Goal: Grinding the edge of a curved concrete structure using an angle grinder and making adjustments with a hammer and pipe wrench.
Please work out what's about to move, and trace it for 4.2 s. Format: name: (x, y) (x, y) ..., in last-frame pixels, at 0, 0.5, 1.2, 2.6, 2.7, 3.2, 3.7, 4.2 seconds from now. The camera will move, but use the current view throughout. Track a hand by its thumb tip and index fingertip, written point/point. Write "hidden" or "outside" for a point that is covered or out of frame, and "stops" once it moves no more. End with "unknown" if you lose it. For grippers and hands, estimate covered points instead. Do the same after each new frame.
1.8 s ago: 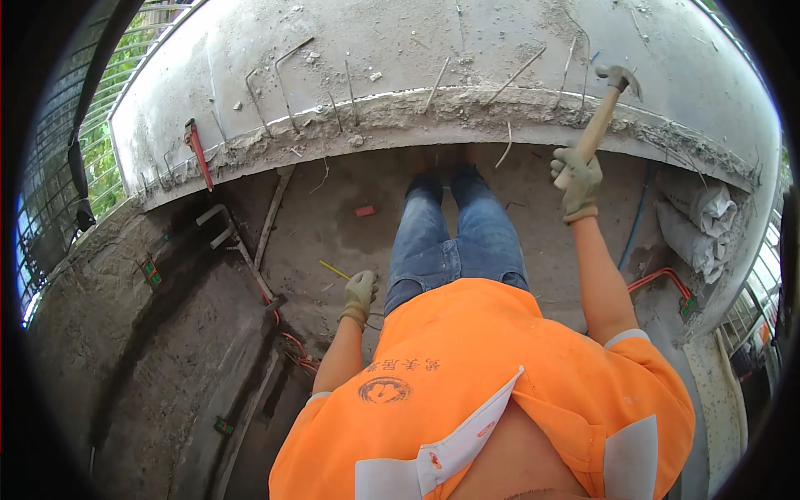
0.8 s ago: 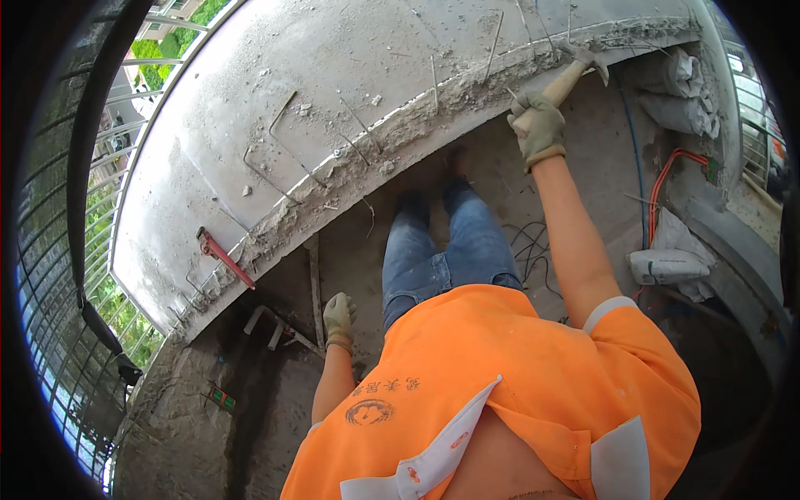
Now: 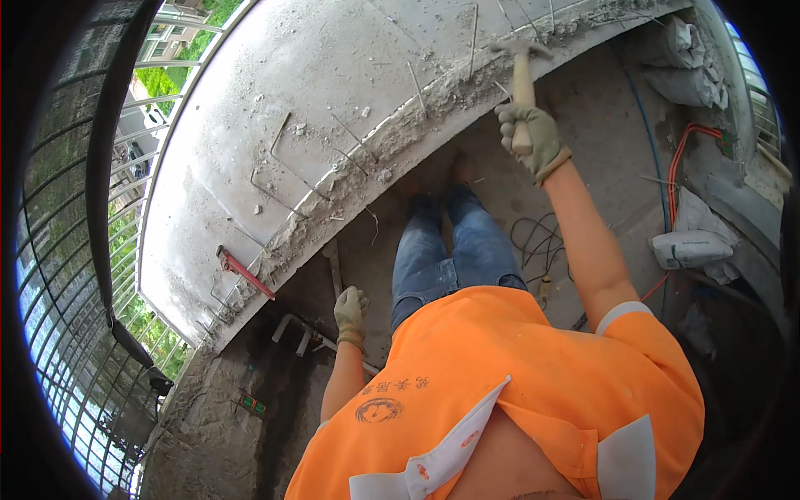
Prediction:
claw hammer with wooden handle: (522, 92) (532, 79) (527, 88) (566, 67) (467, 123) (459, 117) (456, 108) (482, 97)
left hand: (353, 288)/(356, 286) (351, 283)/(356, 281) (355, 289)/(358, 286) (355, 293)/(359, 291) (354, 293)/(357, 290) (362, 297)/(365, 295) (368, 307)/(372, 304) (366, 297)/(368, 293)
right hand: (510, 103)/(502, 107) (516, 95)/(511, 96) (485, 126)/(486, 126) (527, 82)/(525, 84) (474, 130)/(473, 132) (456, 133)/(457, 138) (457, 126)/(454, 130) (472, 127)/(471, 130)

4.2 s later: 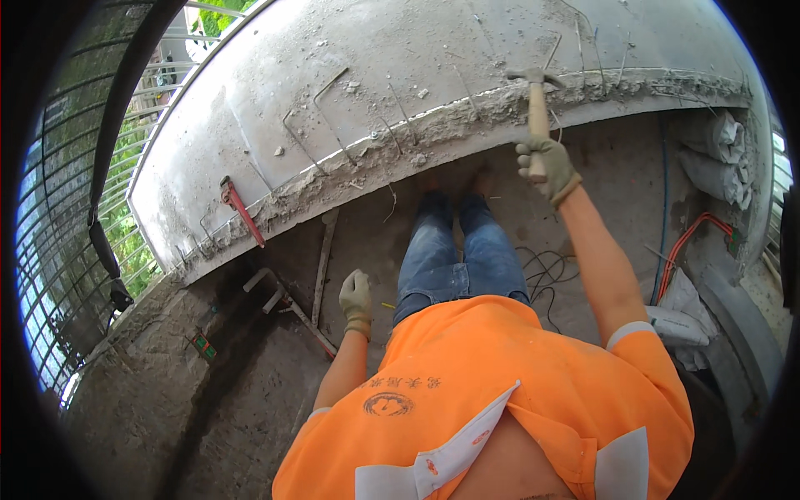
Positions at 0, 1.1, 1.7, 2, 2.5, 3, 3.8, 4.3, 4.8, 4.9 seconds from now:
claw hammer with wooden handle: (538, 119) (509, 151) (521, 144) (506, 144) (505, 181) (404, 145) (358, 152) stops
red pipe wrench: (241, 211) (241, 211) (241, 211) (241, 211) (241, 211) (241, 211) (234, 208) (383, 192) (552, 200) (563, 190)
left hand: (359, 273)/(361, 270) (504, 77)/(512, 60) (499, 81)/(508, 64) (507, 78)/(516, 61) (428, 147)/(423, 131) (341, 226)/(323, 219) (264, 231)/(263, 234) (382, 252)/(381, 251) (520, 251)/(510, 238) (534, 242)/(524, 224)
right hand: (520, 142)/(517, 145) (506, 190)/(505, 189) (507, 181)/(511, 178) (503, 179)/(506, 176) (514, 205)/(518, 205) (426, 170)/(434, 159) (377, 176)/(388, 166) (366, 220)/(371, 216) (532, 197)/(532, 196) (542, 182)/(544, 184)

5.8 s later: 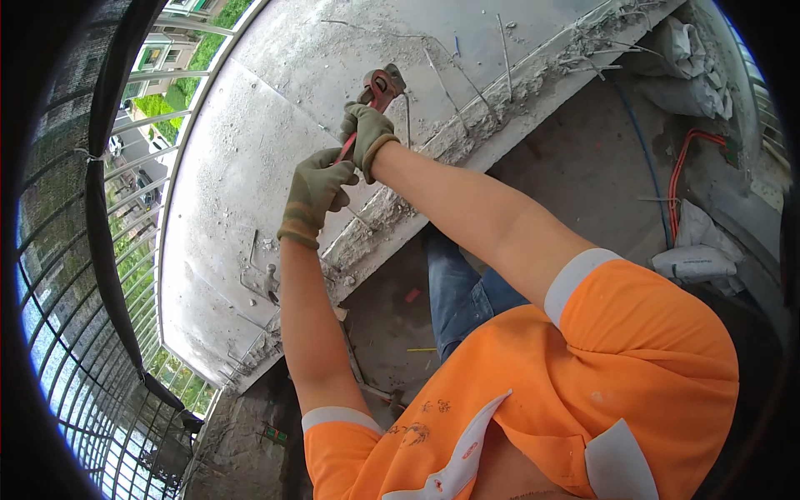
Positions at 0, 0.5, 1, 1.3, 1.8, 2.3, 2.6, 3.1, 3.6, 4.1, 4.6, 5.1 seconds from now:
red pipe wrench: (366, 115) (354, 114) (363, 116) (358, 126) (378, 124) (419, 114) (429, 115) (425, 109) (455, 108) (462, 109) (453, 109) (393, 130)
thin steel rebar rod: (409, 121) (411, 125) (412, 125) (413, 119) (413, 117) (423, 105) (422, 114) (422, 129) (421, 144) stops
left hand: (352, 163)/(356, 155) (320, 163)/(326, 152) (330, 165)/(336, 157) (316, 145)/(335, 154) (367, 143)/(375, 148) (437, 136)/(431, 140) (447, 138)/(440, 142) (453, 134)/(459, 136) (495, 125)/(473, 125) (514, 135)/(475, 137) (485, 129)/(469, 131) (440, 163)/(427, 161)
right hand: (350, 102)/(354, 108) (338, 106)/(338, 112) (348, 115)/(346, 120) (349, 117)/(348, 121) (357, 127)/(355, 135) (387, 134)/(396, 131) (404, 134)/(409, 134) (408, 127)/(409, 129) (438, 127)/(444, 128) (463, 133)/(452, 139) (434, 127)/(430, 134) (382, 153)/(386, 155)

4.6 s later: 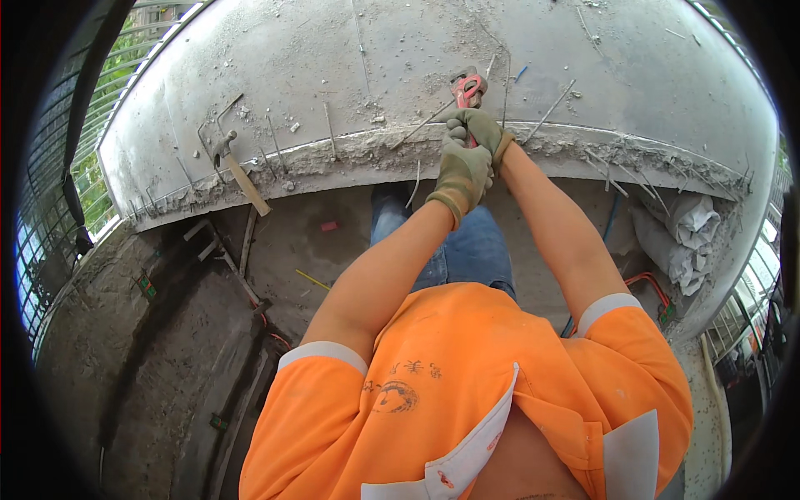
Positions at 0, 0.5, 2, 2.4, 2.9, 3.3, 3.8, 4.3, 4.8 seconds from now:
claw hammer with wooden handle: (241, 176) (241, 176) (241, 176) (241, 176) (241, 176) (241, 176) (238, 176) (295, 196) (510, 269)
red pipe wrench: (469, 116) (412, 100) (400, 131) (441, 143) (225, 141) (198, 190) (205, 177) (200, 187) (200, 187)
left hand: (481, 150)/(467, 141) (426, 152)/(416, 142) (377, 158)/(384, 144) (417, 174)/(418, 158) (254, 169)/(255, 163) (223, 199)/(219, 198) (229, 192)/(218, 191) (238, 231)/(229, 229) (240, 244)/(229, 235)
right hand: (442, 117)/(435, 119) (386, 110)/(388, 114) (399, 113)/(400, 122) (434, 129)/(430, 135) (347, 184)/(351, 188) (277, 208)/(299, 194) (273, 197)/(282, 185) (325, 226)/(334, 213) (508, 226)/(505, 218)

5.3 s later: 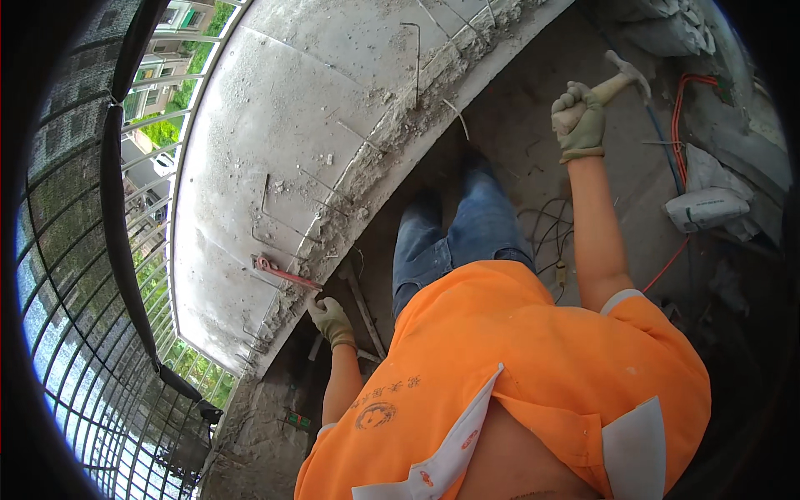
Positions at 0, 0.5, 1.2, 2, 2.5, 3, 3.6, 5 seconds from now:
claw hammer with wooden handle: (602, 94) (592, 96) (614, 85) (535, 97) (501, 98) (481, 100) (532, 63) (511, 72)
left hand: (326, 298)/(319, 294) (321, 276)/(306, 269) (318, 259)/(306, 252) (297, 219)/(287, 209) (289, 228)/(279, 221) (284, 245)/(275, 237) (290, 249)/(281, 240) (298, 278)/(292, 271)
right hand: (567, 87)/(565, 89) (561, 98)/(558, 100) (558, 80)/(556, 83) (505, 124)/(499, 124) (479, 128)/(469, 131) (453, 128)/(445, 132) (511, 96)/(505, 99) (482, 94)/(475, 95)

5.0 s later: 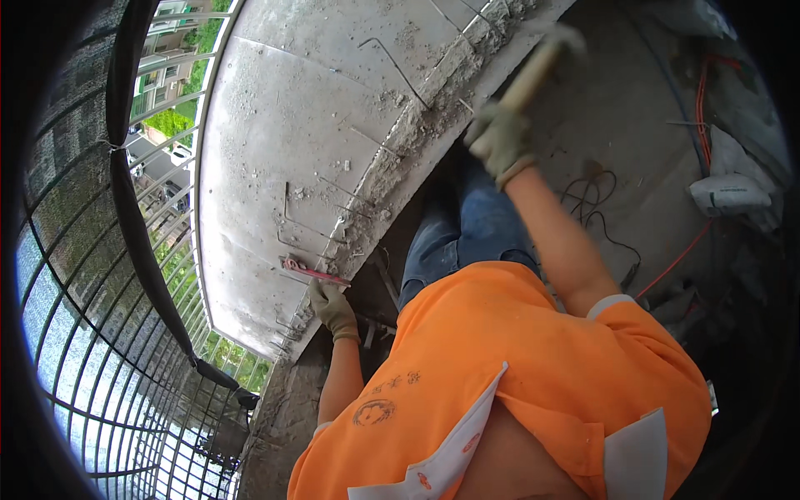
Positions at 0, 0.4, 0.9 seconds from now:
claw hammer with wooden handle: (528, 82) (635, 22) (510, 108)
left hand: (324, 284)/(318, 276) (333, 290)/(326, 282) (349, 163)/(337, 148)
right hand: (497, 96)/(489, 96) (569, 34)/(566, 37) (493, 141)/(491, 144)

